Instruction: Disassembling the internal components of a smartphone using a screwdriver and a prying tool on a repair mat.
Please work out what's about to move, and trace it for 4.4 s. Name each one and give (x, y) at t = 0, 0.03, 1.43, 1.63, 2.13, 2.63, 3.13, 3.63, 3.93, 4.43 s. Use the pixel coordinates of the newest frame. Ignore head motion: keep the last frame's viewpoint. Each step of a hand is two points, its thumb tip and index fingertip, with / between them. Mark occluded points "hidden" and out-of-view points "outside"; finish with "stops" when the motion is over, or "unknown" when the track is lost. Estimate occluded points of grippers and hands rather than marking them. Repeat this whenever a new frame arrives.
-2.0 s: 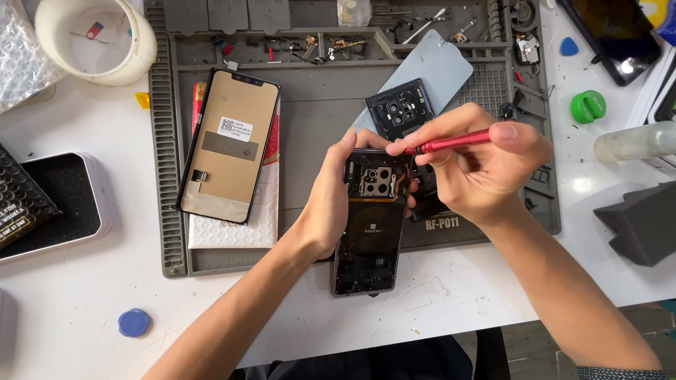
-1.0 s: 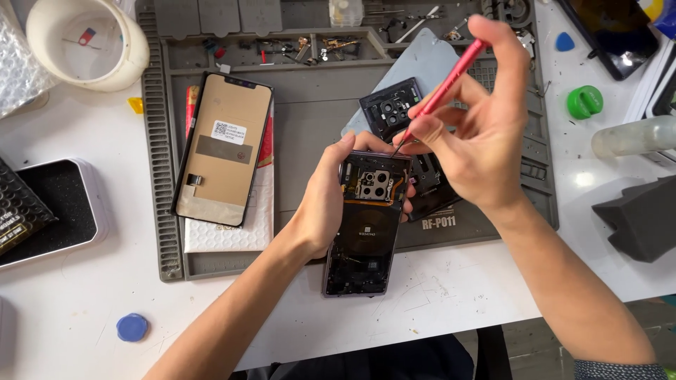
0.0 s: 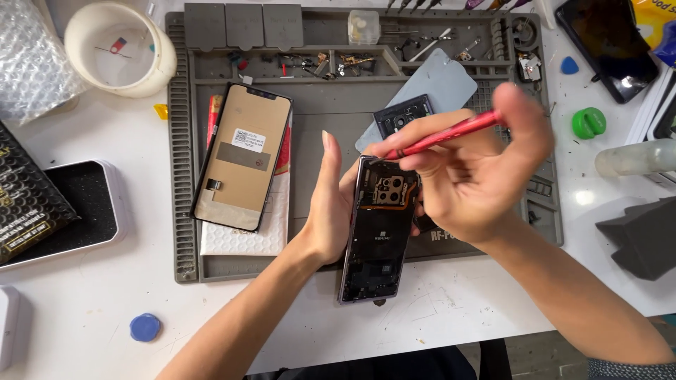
red precision screwdriver: (444, 135) (442, 134) (397, 160) (372, 152) (332, 138) (329, 122) (434, 148) (437, 180) (450, 164) (456, 158)
left hand: (327, 136)/(414, 160) (327, 136)/(414, 156) (345, 137)/(424, 180) (333, 146)/(423, 161) (321, 148)/(425, 196) (312, 145)/(422, 185) (316, 143)/(410, 179) (321, 139)/(412, 179) (314, 134)/(409, 175) (306, 135)/(401, 154)
right hand: (419, 145)/(500, 92) (415, 147)/(491, 96) (382, 153)/(389, 156) (390, 140)/(340, 123) (380, 141)/(286, 126) (375, 132)/(313, 100) (410, 165)/(475, 126) (422, 187)/(418, 180) (411, 186)/(490, 151) (425, 177)/(478, 163)

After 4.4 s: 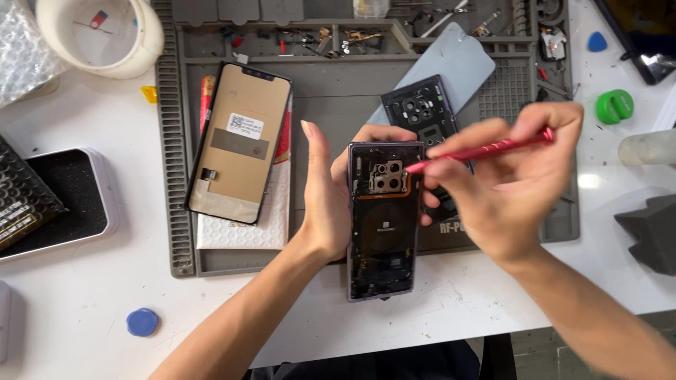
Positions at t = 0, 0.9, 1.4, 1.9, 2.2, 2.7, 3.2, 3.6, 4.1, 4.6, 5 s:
red precision screwdriver: (475, 153) (441, 180) (441, 180) (435, 184) (441, 184) (497, 174) (446, 204) (403, 216) (397, 200) (405, 203) (416, 207)
left hand: (308, 125)/(412, 146) (312, 124)/(406, 138) (313, 124)/(406, 141) (316, 125)/(407, 144) (316, 125)/(407, 145) (321, 130)/(413, 148) stops
right hand: (439, 173)/(500, 159) (417, 177)/(465, 181) (422, 173)/(464, 182) (421, 183)/(455, 184) (418, 196)/(459, 192) (461, 190)/(521, 162) (439, 203)/(436, 192) (401, 216)/(401, 203) (400, 197)/(399, 194) (390, 200)/(398, 196) (393, 204)/(398, 195)

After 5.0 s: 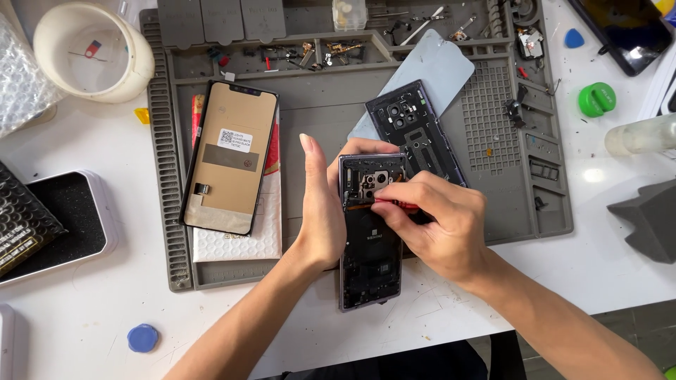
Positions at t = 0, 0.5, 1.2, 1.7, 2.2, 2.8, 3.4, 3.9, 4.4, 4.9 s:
opened black smartphone: (372, 232) (376, 228) (385, 236) (376, 240) (377, 245) (373, 246) (372, 240) (374, 235) (371, 239) (376, 228)
red precision screwdriver: (401, 205) (422, 181) (497, 184) (376, 179) (329, 193) (292, 180) (298, 168) (478, 93) (400, 212) (470, 137)
left hand: (304, 136)/(394, 159) (307, 139)/(396, 155) (317, 156)/(399, 152) (311, 159)/(397, 156) (353, 187)/(359, 182) (359, 186)/(391, 214) (303, 183)/(403, 215) (314, 150)/(397, 158) (312, 154)/(394, 160) (315, 137)/(395, 150)
right hand: (379, 203)/(383, 195) (450, 191)/(427, 197) (448, 197)/(555, 142) (376, 191)/(385, 147) (342, 180)/(288, 173) (326, 177)/(248, 165) (349, 166)/(253, 148) (469, 158)/(497, 45) (371, 202)/(380, 205) (435, 154)/(451, 166)

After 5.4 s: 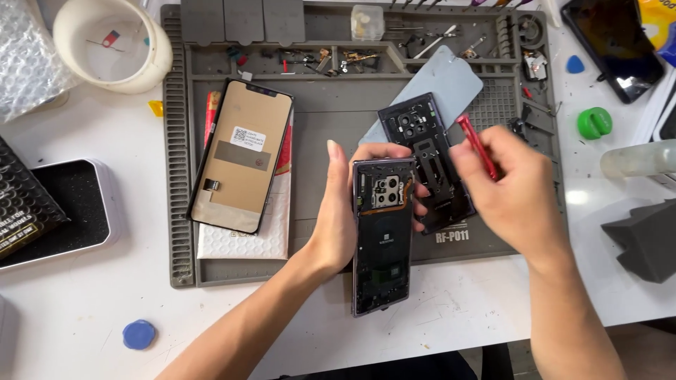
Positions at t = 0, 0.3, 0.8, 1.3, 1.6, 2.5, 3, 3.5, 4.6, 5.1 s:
red precision screwdriver: (478, 149) (528, 120) (406, 172) (406, 186) (391, 189) (384, 134) (375, 147) (364, 122) hidden hidden
left hand: (332, 141)/(409, 158) (330, 138)/(412, 164) (331, 137)/(410, 172) (330, 139)/(412, 171) (330, 142)/(414, 168) (310, 142)/(421, 165) (311, 147)/(416, 182) (312, 141)/(412, 170) (331, 136)/(423, 161) (332, 136)/(422, 160)
right hand: (474, 143)/(465, 155) (500, 133)/(534, 100) (392, 191)/(438, 142) (407, 187)/(419, 172) (373, 197)/(384, 159) (375, 158)/(406, 101) (373, 160)/(359, 117) (360, 149)/(360, 53) unknown

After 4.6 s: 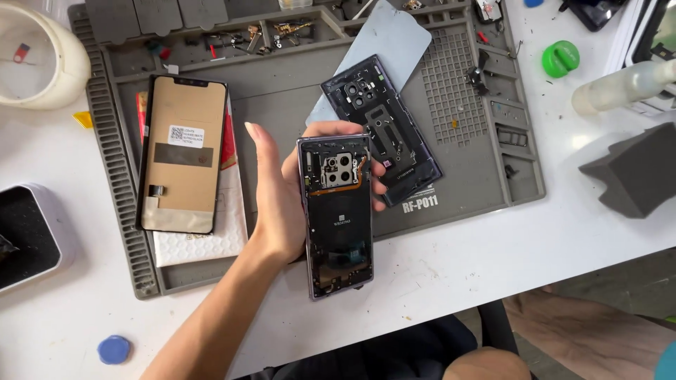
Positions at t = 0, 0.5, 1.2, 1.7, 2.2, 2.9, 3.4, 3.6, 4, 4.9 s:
red precision screwdriver: hidden hidden (441, 217) (404, 198) (408, 168) (437, 145) (464, 65) (424, 86) (395, 100) (371, 152)
left hand: (248, 124)/(359, 135) (246, 123)/(357, 134) (236, 128)/(344, 132) (240, 135)/(336, 134) (245, 137)/(337, 134) (262, 120)/(347, 124) (263, 126)/(358, 130) (270, 128)/(352, 131) (274, 128)/(349, 133) (268, 130)/(345, 146)

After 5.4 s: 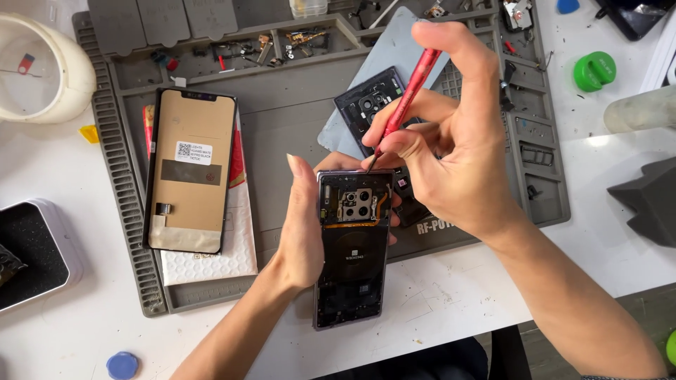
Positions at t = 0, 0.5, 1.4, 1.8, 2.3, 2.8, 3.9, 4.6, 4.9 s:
opened black smartphone: (353, 248) (349, 248) (352, 252) (355, 253) (353, 253) (351, 258) (356, 262) (350, 259) (348, 257)
red precision screwdriver: (407, 100) (400, 218) (418, 103) (475, 142) (418, 217) (430, 111) (433, 117) (476, 142) (428, 170)
left hand: (291, 157)/(367, 177) (282, 153)/(366, 172) (290, 151)/(367, 185) (288, 154)/(373, 186) (296, 158)/(371, 182) (293, 151)/(368, 193) (305, 158)/(370, 198) (296, 156)/(372, 194) (297, 155)/(366, 192)
right hand: (387, 122)/(430, 44) (380, 204)/(364, 183) (387, 138)/(463, 29) (429, 158)/(538, 93) (409, 209)/(386, 183) (401, 139)/(461, 37) (409, 141)/(457, 46) (426, 162)/(551, 95) (391, 183)/(482, 152)

